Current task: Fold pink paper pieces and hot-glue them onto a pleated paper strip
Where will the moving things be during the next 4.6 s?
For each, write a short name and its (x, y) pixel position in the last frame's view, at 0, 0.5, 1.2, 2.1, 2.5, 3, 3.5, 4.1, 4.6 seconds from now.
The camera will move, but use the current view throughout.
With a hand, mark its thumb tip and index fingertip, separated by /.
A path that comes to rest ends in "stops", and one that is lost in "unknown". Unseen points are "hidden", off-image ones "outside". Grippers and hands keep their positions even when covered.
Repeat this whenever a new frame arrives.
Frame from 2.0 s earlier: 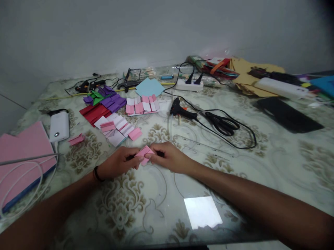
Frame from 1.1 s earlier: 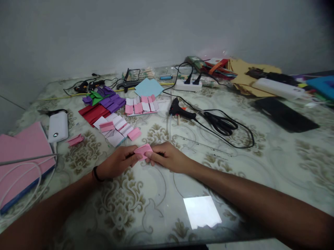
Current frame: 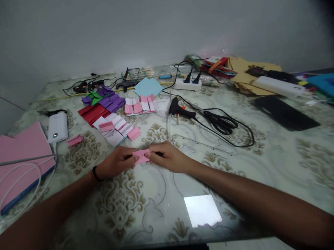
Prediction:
folded pink paper piece: (141, 156) (140, 157) (142, 149) (142, 148) (143, 148) (143, 152) (143, 151) (142, 154) (142, 161)
left hand: (139, 156)/(132, 167) (141, 158)/(133, 164) (141, 152)/(141, 150) (139, 151)/(136, 149) (140, 152)/(136, 151) (140, 149)/(138, 146) (139, 149)/(139, 142) (140, 151)/(138, 148) (142, 160)/(142, 157)
right hand: (144, 155)/(155, 163) (144, 158)/(152, 164) (146, 153)/(147, 150) (148, 152)/(147, 152) (148, 153)/(146, 147) (146, 151)/(143, 145) (147, 149)/(142, 144) (145, 153)/(145, 152) (145, 159)/(146, 160)

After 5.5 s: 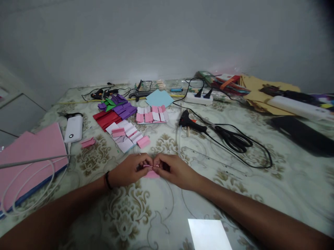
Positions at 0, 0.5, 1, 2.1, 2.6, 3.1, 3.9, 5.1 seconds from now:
folded pink paper piece: (151, 172) (152, 172) (151, 172) (152, 175) (152, 175) (152, 175) (150, 180) (152, 180)
folded pink paper piece: (88, 143) (87, 143) (86, 143) (146, 162) (151, 168) (150, 168) (142, 158) (146, 163)
left hand: (152, 168)/(151, 169) (113, 141)/(109, 130) (94, 143)/(90, 140) (146, 161)/(148, 162) (148, 166)/(149, 168) (147, 167)/(147, 167) (139, 158)/(144, 156) (143, 164)/(152, 159)
right hand: (153, 168)/(155, 169) (153, 168)/(151, 168) (154, 166)/(150, 165) (154, 167)/(154, 167) (154, 165)/(154, 161) (154, 168)/(151, 165) (157, 190)/(150, 191) (196, 125)/(198, 120)

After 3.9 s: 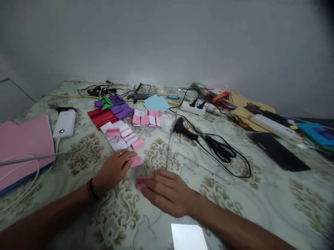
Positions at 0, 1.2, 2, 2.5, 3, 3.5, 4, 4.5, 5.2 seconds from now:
black hot glue gun: (184, 130) (190, 128) (185, 131) (166, 162) (166, 159) (160, 166) (157, 170) (156, 170) (161, 166)
left hand: (133, 160)/(138, 158) (135, 167)/(145, 162) (133, 165)/(140, 160) (129, 159)/(133, 160) (129, 160)/(136, 159) (133, 170)/(141, 163) stops
right hand: (148, 194)/(142, 194) (189, 133)/(191, 129) (175, 137)/(179, 148) (156, 167)/(166, 169) (157, 164)/(167, 167) (153, 169)/(159, 172) (151, 174)/(160, 175) (151, 174)/(160, 175) (156, 169)/(164, 172)

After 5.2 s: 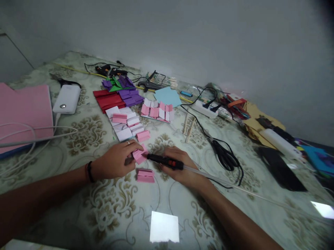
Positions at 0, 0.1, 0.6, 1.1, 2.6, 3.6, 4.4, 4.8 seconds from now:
black hot glue gun: (164, 161) (166, 161) (168, 157) (169, 156) (179, 140) (181, 140) (181, 140) (178, 139)
left hand: (132, 160)/(143, 152) (132, 160)/(143, 152) (132, 160)/(142, 151) (133, 158)/(144, 149) (138, 154)/(147, 155) (142, 156)/(142, 157) (144, 161)/(148, 153) (138, 155)/(145, 152)
right hand: (159, 163)/(167, 167) (160, 163)/(168, 166) (163, 160)/(171, 164) (161, 159)/(168, 162) (185, 144)/(182, 135) (148, 157)/(149, 160) (149, 162)/(148, 162) (184, 143)/(183, 134)

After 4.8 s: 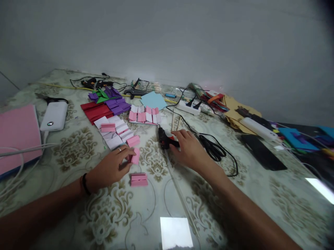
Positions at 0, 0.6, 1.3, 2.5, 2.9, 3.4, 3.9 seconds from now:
black hot glue gun: (167, 140) (177, 132) (158, 162) (148, 166) (150, 164) (153, 163) (154, 163)
left hand: (130, 161)/(136, 157) (128, 156)/(131, 156) (127, 155)/(131, 156) (127, 153)/(131, 157) (128, 152)/(128, 156) (128, 151)/(126, 156) (127, 151)/(126, 157)
right hand: (172, 143)/(171, 134) (175, 138)/(174, 135) (153, 166)/(160, 168) (143, 170)/(154, 171) (146, 167)/(156, 170) (147, 166)/(155, 169) (150, 166)/(157, 169)

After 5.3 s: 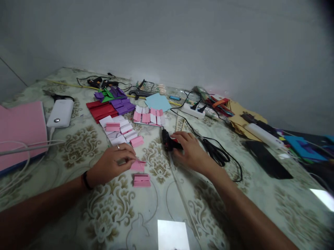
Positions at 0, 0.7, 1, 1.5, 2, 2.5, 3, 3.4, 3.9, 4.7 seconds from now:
left hand: (134, 159)/(136, 161) (138, 166)/(139, 166) (137, 163)/(140, 163) (136, 161)/(139, 161) (136, 160)/(140, 161) (138, 163)/(140, 162) (137, 161)/(139, 164) (137, 160)/(139, 161) (135, 156)/(135, 158) (135, 160)/(136, 162)
right hand: (173, 148)/(168, 139) (143, 167)/(143, 163) (143, 165)/(144, 165) (144, 165)/(144, 164) (144, 165)/(144, 164) (145, 165)/(146, 165) (143, 164)/(146, 167) (144, 164)/(146, 166) (148, 158)/(149, 162) (145, 167)/(142, 163)

